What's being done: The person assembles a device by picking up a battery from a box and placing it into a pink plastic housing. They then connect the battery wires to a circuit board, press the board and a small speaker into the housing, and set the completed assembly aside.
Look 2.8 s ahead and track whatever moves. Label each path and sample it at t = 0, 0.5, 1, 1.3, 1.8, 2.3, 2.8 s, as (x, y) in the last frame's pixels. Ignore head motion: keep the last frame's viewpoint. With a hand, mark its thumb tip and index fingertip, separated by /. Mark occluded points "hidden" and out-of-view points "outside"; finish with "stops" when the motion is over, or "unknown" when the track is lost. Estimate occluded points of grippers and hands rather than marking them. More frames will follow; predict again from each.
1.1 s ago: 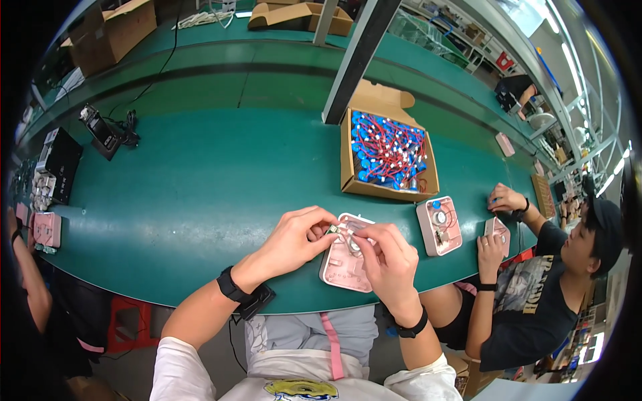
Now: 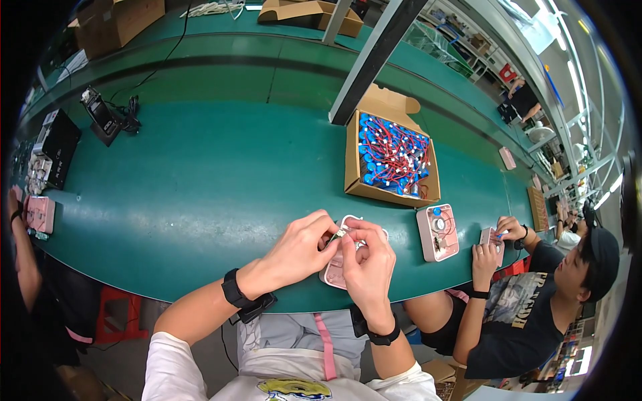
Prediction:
pink plastic housing with battery and speaker: (346, 256) (346, 256) (346, 256) (374, 242) (417, 228) (452, 230) (452, 230)
small green circuit board: (332, 238) (331, 238) (351, 257) (378, 260) (424, 234) hidden hidden
left hand: (337, 240)/(333, 234) (332, 240)/(333, 233) (353, 240)/(353, 233) (353, 253)/(360, 247) (348, 245)/(351, 240) (341, 268)/(342, 257) (122, 218)/(113, 202)
right hand: (347, 238)/(350, 237) (346, 235)/(347, 235) (348, 284)/(391, 247) (366, 277)/(399, 249) (417, 253)/(438, 235) (441, 271)/(463, 256) (377, 288)/(393, 270)

